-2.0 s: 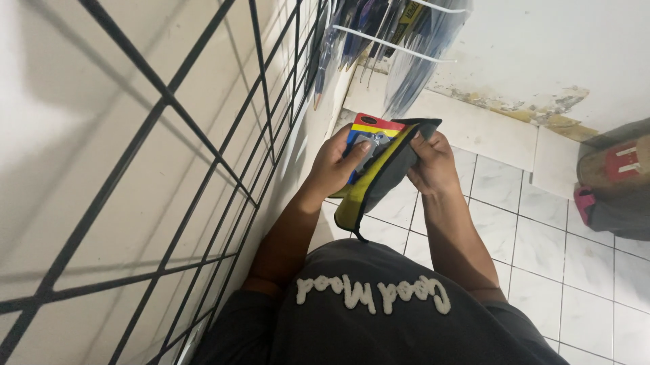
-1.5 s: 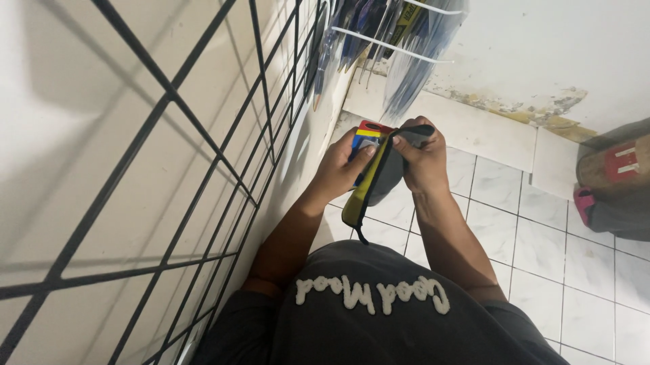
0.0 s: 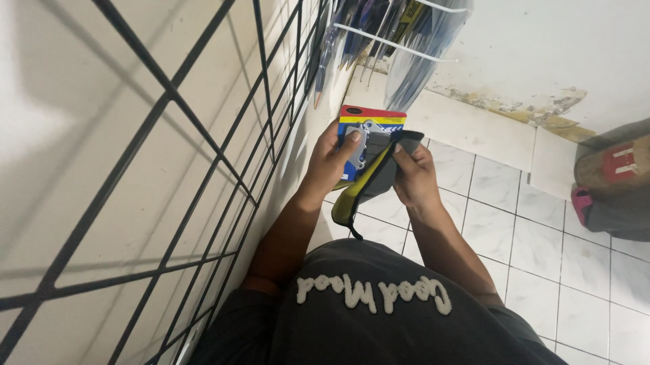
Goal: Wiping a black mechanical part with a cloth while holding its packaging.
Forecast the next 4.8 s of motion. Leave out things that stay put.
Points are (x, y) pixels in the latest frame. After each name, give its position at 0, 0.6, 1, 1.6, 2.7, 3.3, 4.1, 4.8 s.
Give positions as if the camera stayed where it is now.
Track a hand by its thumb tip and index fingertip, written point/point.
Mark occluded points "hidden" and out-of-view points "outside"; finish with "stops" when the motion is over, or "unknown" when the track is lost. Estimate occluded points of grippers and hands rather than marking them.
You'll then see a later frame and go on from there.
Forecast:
blue brake pad package: (368, 140) (369, 143) (358, 135) (370, 142) (362, 127) (379, 134) (376, 130) (375, 136)
gray and yellow cloth: (375, 177) (385, 167) (363, 185) (371, 186) (373, 171) (391, 169) stops
left hand: (360, 136)/(364, 126) (363, 140)/(367, 127) (348, 128)/(353, 120) (359, 137)/(364, 128) (353, 126)/(353, 112) (360, 128)/(367, 115) (354, 112)/(367, 122) (341, 116)/(362, 122)
right hand: (395, 145)/(390, 145) (400, 127)/(404, 127) (376, 155)/(376, 161) (383, 155)/(388, 160) (382, 151)/(382, 151) (408, 121)/(409, 116) (408, 115)/(405, 119) (400, 124)/(399, 116)

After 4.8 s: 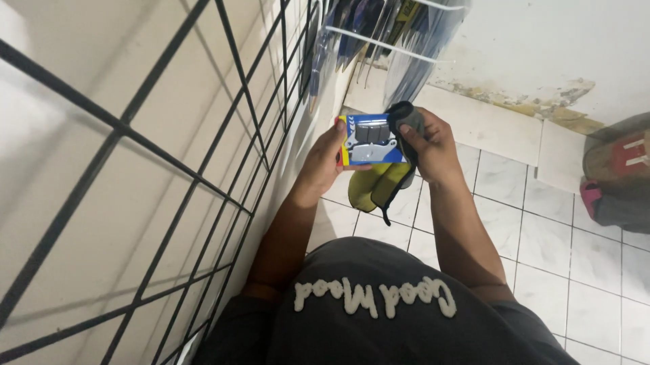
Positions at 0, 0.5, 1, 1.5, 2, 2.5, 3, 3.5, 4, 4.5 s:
left hand: (338, 121)/(360, 126) (337, 124)/(363, 129) (344, 131)/(367, 135) (334, 126)/(360, 130) (334, 125)/(358, 128) (343, 131)/(367, 140) (328, 126)/(359, 128) (339, 129)/(363, 133) (335, 129)/(358, 130) (327, 128)/(355, 128)
right hand: (399, 127)/(398, 119) (396, 131)/(398, 123) (421, 114)/(412, 132) (400, 125)/(402, 124) (396, 131)/(401, 133) (400, 133)/(406, 132) (420, 120)/(410, 136) (393, 134)/(401, 133) (391, 134)/(399, 131) (410, 127)/(407, 133)

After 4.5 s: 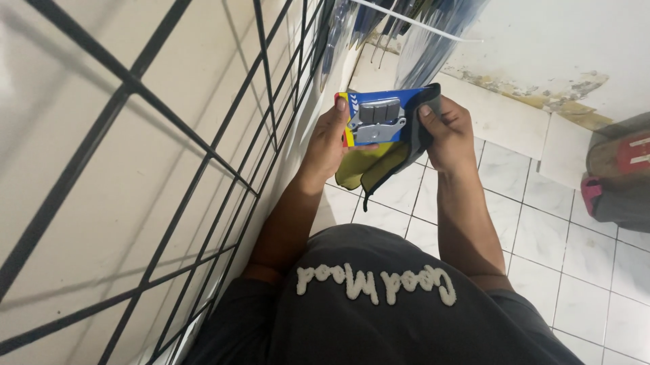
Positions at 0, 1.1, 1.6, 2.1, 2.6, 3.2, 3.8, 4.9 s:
left hand: (337, 102)/(365, 105) (354, 104)/(376, 110) (343, 100)/(367, 102) (348, 102)/(370, 102) (348, 102)/(371, 105) (351, 103)/(372, 106) (351, 104)/(373, 110) (355, 107)/(376, 111)
right hand: (423, 107)/(420, 114) (442, 93)/(430, 114) (435, 102)/(426, 121) (409, 118)/(413, 117) (411, 122)/(414, 120) (410, 128)/(413, 122) (417, 127)/(413, 126) (410, 120)/(413, 115)

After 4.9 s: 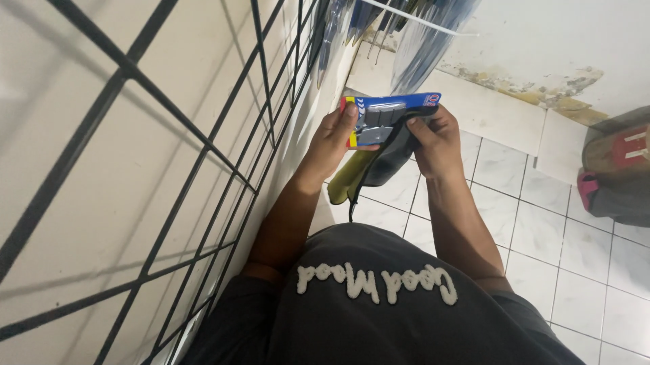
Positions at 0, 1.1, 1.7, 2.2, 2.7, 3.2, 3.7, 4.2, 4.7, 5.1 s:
blue brake pad package: (385, 119) (383, 119) (383, 122) (384, 119) (384, 117) (383, 118) (372, 106) (391, 132) (385, 128) (384, 131)
gray and yellow cloth: (386, 158) (383, 159) (391, 154) (387, 157) (390, 152) (387, 156) (383, 149) (413, 146) (407, 143) (404, 145)
left hand: (351, 106)/(372, 110) (351, 106)/(372, 116) (350, 104)/(373, 112) (347, 103)/(370, 110) (344, 103)/(368, 104) (346, 103)/(369, 105) (326, 101)/(348, 101) (382, 142)/(389, 116) (377, 138)/(379, 104) (382, 140)/(380, 94)
right hand: (406, 119)/(410, 113) (404, 123)/(407, 115) (408, 127)/(409, 118) (409, 122)/(413, 117) (420, 117)/(419, 118) (408, 117)/(413, 111) (392, 121)/(401, 111) (419, 115)/(429, 108) (404, 120)/(420, 91) (406, 118)/(421, 91)

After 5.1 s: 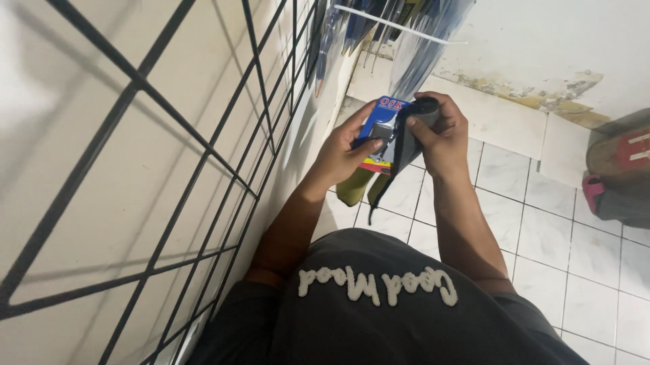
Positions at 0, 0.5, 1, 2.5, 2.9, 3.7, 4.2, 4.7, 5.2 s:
blue brake pad package: (382, 135) (381, 131) (382, 128) (381, 127) (379, 124) (376, 127) (378, 126) (378, 119) (384, 111)
gray and yellow cloth: (402, 148) (401, 148) (401, 153) (398, 149) (395, 148) (394, 151) (394, 150) (401, 138) (401, 132)
left hand: (380, 144)/(377, 98) (379, 141)/(373, 87) (379, 137)/(372, 86) (377, 139)/(378, 105) (376, 135)/(379, 111) (374, 137)/(375, 113) (376, 138)/(379, 115) (373, 122)/(346, 87) (353, 300)/(456, 276)
right hand: (403, 122)/(417, 96) (404, 121)/(414, 97) (434, 112)/(424, 120) (410, 110)/(418, 108) (410, 111)/(410, 112) (400, 119)/(403, 119) (402, 122)/(407, 120) (410, 108)/(411, 110) (414, 99)/(416, 99)

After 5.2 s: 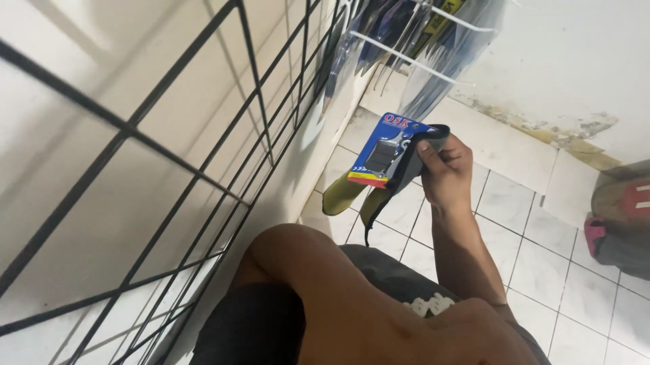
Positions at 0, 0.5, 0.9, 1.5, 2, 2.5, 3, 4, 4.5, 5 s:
blue brake pad package: (386, 150) (387, 154) (383, 151) (378, 153) (384, 152) (377, 152) (373, 154) (373, 151) (377, 160) (376, 152)
left hand: outside/(434, 351) (299, 219)/(344, 210) (280, 229)/(318, 216) (352, 341)/(410, 294) (375, 164)/(363, 122) (384, 170)/(375, 131) (370, 167)/(368, 137) (367, 162)/(364, 133) (373, 170)/(372, 144) (368, 164)/(366, 135)
right hand: (417, 142)/(419, 143) (417, 144)/(420, 148) (415, 142)/(417, 145) (412, 144)/(412, 145) (417, 142)/(418, 142) (406, 142)/(411, 138) (398, 146)/(403, 138) (400, 147)/(406, 143) (423, 133)/(419, 149) (409, 147)/(404, 155)

